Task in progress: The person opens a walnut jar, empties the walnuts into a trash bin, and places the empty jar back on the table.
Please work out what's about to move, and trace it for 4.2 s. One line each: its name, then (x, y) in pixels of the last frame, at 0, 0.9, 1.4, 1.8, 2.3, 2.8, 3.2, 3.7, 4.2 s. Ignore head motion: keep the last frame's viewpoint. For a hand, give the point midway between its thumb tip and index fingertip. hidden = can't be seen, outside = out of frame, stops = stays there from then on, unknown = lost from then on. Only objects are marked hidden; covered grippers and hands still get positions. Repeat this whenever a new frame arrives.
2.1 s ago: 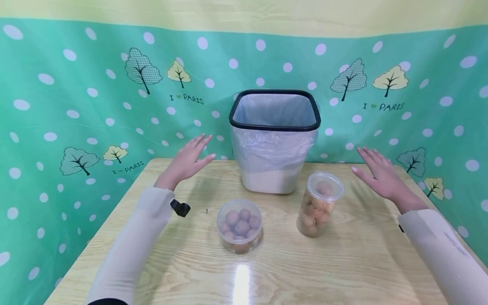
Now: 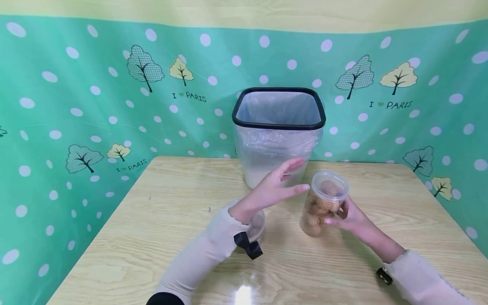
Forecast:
tall clear plastic jar of walnuts: (322, 207) (321, 209) (321, 208) (322, 208) (321, 208) (318, 206) (309, 200) (302, 194) (294, 191)
clear round jar lid: (329, 185) (329, 185) (329, 185) (329, 186) (328, 187) (320, 183) (305, 174) (288, 169) (276, 166)
left hand: (303, 172) (315, 178) (321, 184) (327, 187) (328, 188) (320, 185) (303, 174) (287, 170) (273, 165)
right hand: (324, 201) (316, 210) (315, 216) (314, 219) (313, 219) (309, 218) (304, 211) (305, 209) (298, 207)

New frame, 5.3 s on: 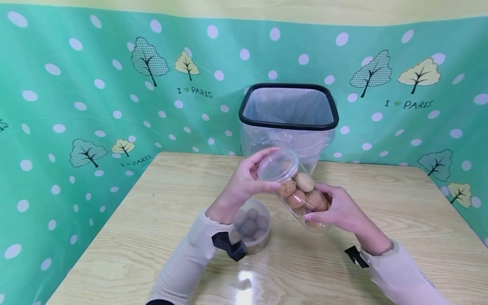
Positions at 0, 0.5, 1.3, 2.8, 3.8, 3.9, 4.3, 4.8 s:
right hand: (301, 204) (301, 203) (299, 203) (296, 200) (295, 206) (295, 206) (297, 209) (294, 211)

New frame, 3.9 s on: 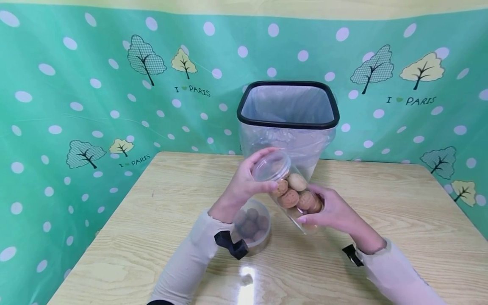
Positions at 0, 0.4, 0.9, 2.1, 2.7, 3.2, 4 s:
tall clear plastic jar of walnuts: (294, 193) (293, 193) (292, 193) (288, 186) (292, 183) (295, 186) (295, 184)
left hand: (275, 165) (279, 167) (276, 165) (274, 162) (272, 156) (264, 166) (264, 164)
right hand: (295, 206) (297, 209) (294, 211) (291, 206) (295, 198) (302, 200) (307, 197)

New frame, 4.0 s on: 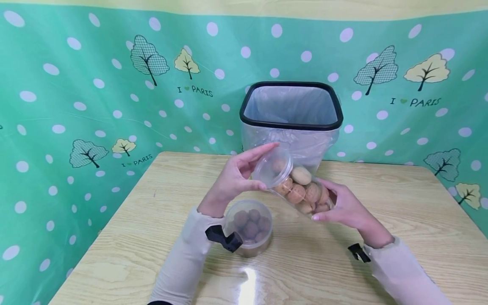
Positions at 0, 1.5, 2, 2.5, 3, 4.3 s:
clear round jar lid: (272, 167) (271, 172) (274, 163) (274, 175) (275, 175) (273, 178)
left hand: (267, 165) (265, 168) (267, 160) (264, 170) (270, 171) (264, 177)

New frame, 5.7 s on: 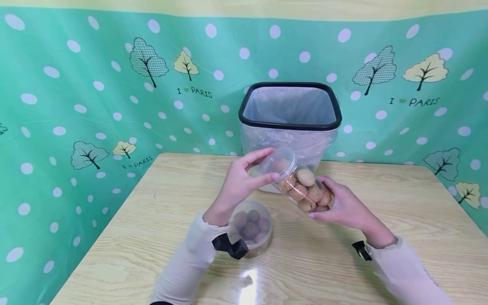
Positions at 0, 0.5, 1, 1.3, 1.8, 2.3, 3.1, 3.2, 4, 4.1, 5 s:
tall clear plastic jar of walnuts: (300, 184) (300, 186) (299, 192) (300, 189) (298, 187) (297, 189) (301, 197) (301, 194) (296, 200) (294, 202) (299, 196)
clear round jar lid: (278, 165) (274, 168) (273, 176) (275, 173) (272, 169) (274, 172) (277, 177) (277, 174) (270, 180) (267, 184) (263, 166)
left hand: (273, 162) (266, 164) (268, 174) (270, 172) (267, 166) (263, 170) (272, 178) (272, 174) (262, 180) (262, 180) (257, 164)
right hand: (307, 199) (309, 200) (308, 206) (308, 203) (307, 201) (306, 204) (309, 211) (309, 208) (303, 213) (303, 215) (306, 209)

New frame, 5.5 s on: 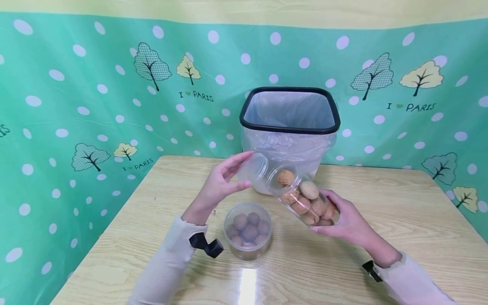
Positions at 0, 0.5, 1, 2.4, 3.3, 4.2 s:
tall clear plastic jar of walnuts: (303, 197) (310, 198) (315, 198) (343, 185) (353, 176) (364, 157)
clear round jar lid: (252, 169) (237, 173) (220, 183) (210, 194) stops
left hand: (249, 167) (234, 172) (217, 181) (207, 193) (212, 184) (225, 148)
right hand: (311, 211) (317, 211) (322, 212) (351, 200) (362, 191) (374, 173)

